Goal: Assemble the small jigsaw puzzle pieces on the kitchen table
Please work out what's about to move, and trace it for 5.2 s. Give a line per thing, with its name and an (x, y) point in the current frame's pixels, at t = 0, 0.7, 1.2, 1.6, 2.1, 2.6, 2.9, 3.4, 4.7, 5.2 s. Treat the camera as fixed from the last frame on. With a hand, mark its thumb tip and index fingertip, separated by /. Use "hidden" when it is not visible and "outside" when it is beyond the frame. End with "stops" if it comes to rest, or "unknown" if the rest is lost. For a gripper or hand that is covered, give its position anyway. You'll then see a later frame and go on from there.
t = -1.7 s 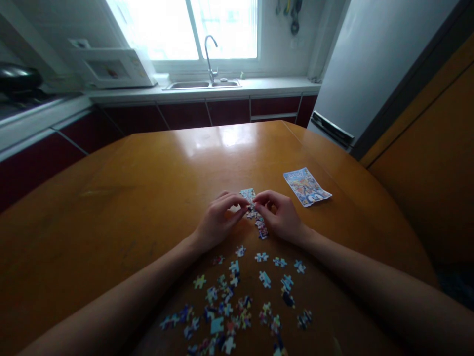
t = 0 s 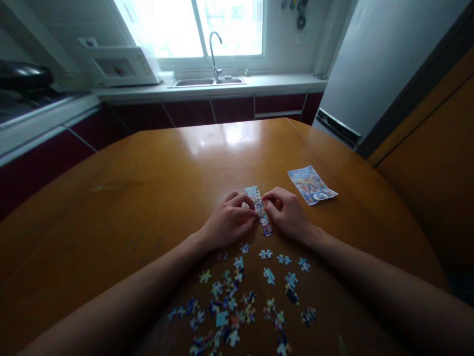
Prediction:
left hand: (253, 219)/(261, 220) (244, 212)/(254, 221) (241, 212)/(253, 223) (242, 213)/(255, 223) (242, 214)/(257, 223) (245, 214)/(258, 220) (243, 215)/(258, 220) (238, 217)/(256, 217) (236, 204)/(248, 206) (236, 205)/(248, 206)
right hand: (268, 203)/(263, 205) (268, 212)/(259, 221) (268, 211)/(259, 220) (267, 211)/(259, 220) (268, 211)/(259, 220) (268, 211)/(259, 220) (268, 210)/(260, 219) (268, 208)/(262, 217) (216, 313)/(218, 316) (218, 310)/(217, 315)

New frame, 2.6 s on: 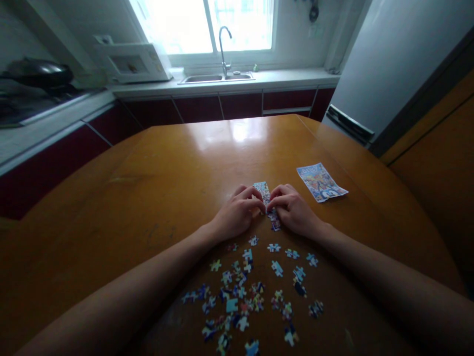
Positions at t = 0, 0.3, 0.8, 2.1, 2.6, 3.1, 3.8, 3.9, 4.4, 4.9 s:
left hand: (253, 208)/(266, 214) (251, 209)/(266, 214) (246, 210)/(265, 211) (245, 198)/(257, 200) (245, 199)/(257, 200) (248, 197)/(258, 197) (267, 211)/(266, 210) (266, 211)/(265, 209) (265, 209)/(265, 207) (267, 211)/(271, 204)
right hand: (276, 206)/(267, 214) (276, 205)/(268, 213) (276, 203)/(270, 212) (226, 298)/(228, 301) (228, 296)/(227, 300) (273, 205)/(272, 202) (272, 207)/(268, 205) (271, 207)/(267, 204) (272, 206)/(268, 200) (271, 205)/(270, 199)

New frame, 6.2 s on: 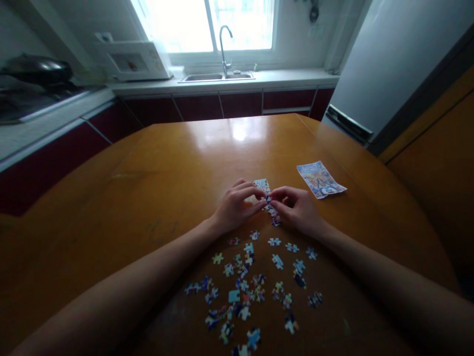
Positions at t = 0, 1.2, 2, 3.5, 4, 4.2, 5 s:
purple and white patterned jigsaw piece: (268, 199) (269, 262) (271, 228) (272, 213) (266, 211) stops
left hand: (267, 203)/(267, 199) (257, 187)/(260, 193) (256, 186)/(260, 193) (255, 193)/(263, 193) (255, 201)/(265, 208) stops
right hand: (270, 202)/(269, 199) (276, 266)/(271, 265) (276, 231)/(273, 230) (270, 205)/(271, 207) (267, 208)/(267, 210) (268, 206)/(267, 210) (273, 211)/(265, 213)

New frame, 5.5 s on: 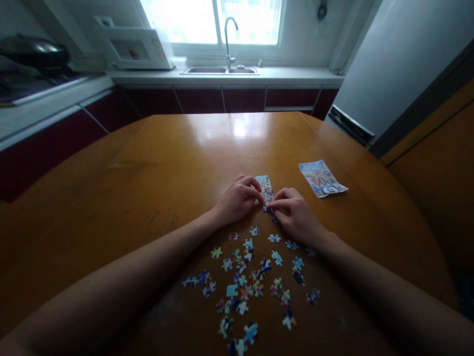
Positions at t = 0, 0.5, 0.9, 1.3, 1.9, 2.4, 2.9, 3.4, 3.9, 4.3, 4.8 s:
right hand: (274, 209)/(265, 210) (280, 201)/(272, 200) (279, 206)/(269, 212) (278, 207)/(269, 212) (285, 208)/(274, 215) (285, 209)/(275, 219) (286, 207)/(278, 218) (279, 207)/(267, 208) (275, 208)/(264, 208) (279, 205)/(268, 206) (291, 199)/(281, 201)

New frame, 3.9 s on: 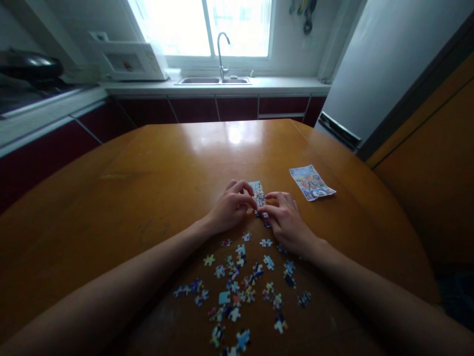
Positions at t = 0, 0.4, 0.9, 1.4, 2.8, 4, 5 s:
right hand: (266, 213)/(257, 214) (270, 211)/(260, 212) (282, 204)/(273, 206) (281, 204)/(272, 207) (279, 206)/(271, 210) stops

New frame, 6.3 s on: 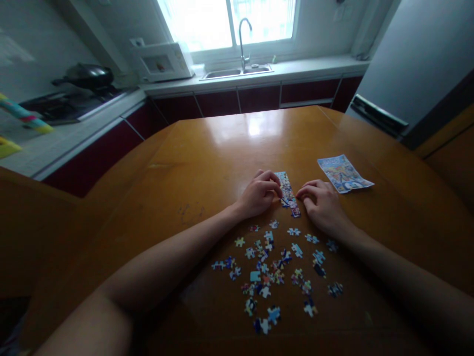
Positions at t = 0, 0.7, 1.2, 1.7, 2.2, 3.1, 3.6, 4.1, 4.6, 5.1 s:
navy and pale blue jigsaw piece: (262, 325) (262, 325) (262, 325) (262, 325) (262, 325) (262, 298) (261, 283) (288, 199) (289, 205) (289, 206)
left hand: (268, 193)/(281, 200) (268, 193)/(281, 200) (268, 193)/(281, 200) (268, 193)/(282, 199) (270, 192)/(282, 199) (269, 191)/(280, 198) (269, 191)/(280, 199) (287, 200)/(291, 196) (289, 209)/(289, 205) (286, 212)/(286, 207)
right hand: (305, 197)/(298, 200) (305, 197)/(298, 200) (305, 197)/(298, 200) (304, 198)/(298, 199) (285, 239)/(277, 239) (263, 328)/(263, 326) (277, 275)/(268, 278) (294, 199)/(291, 191) (299, 192)/(295, 193) (302, 197)/(294, 197)

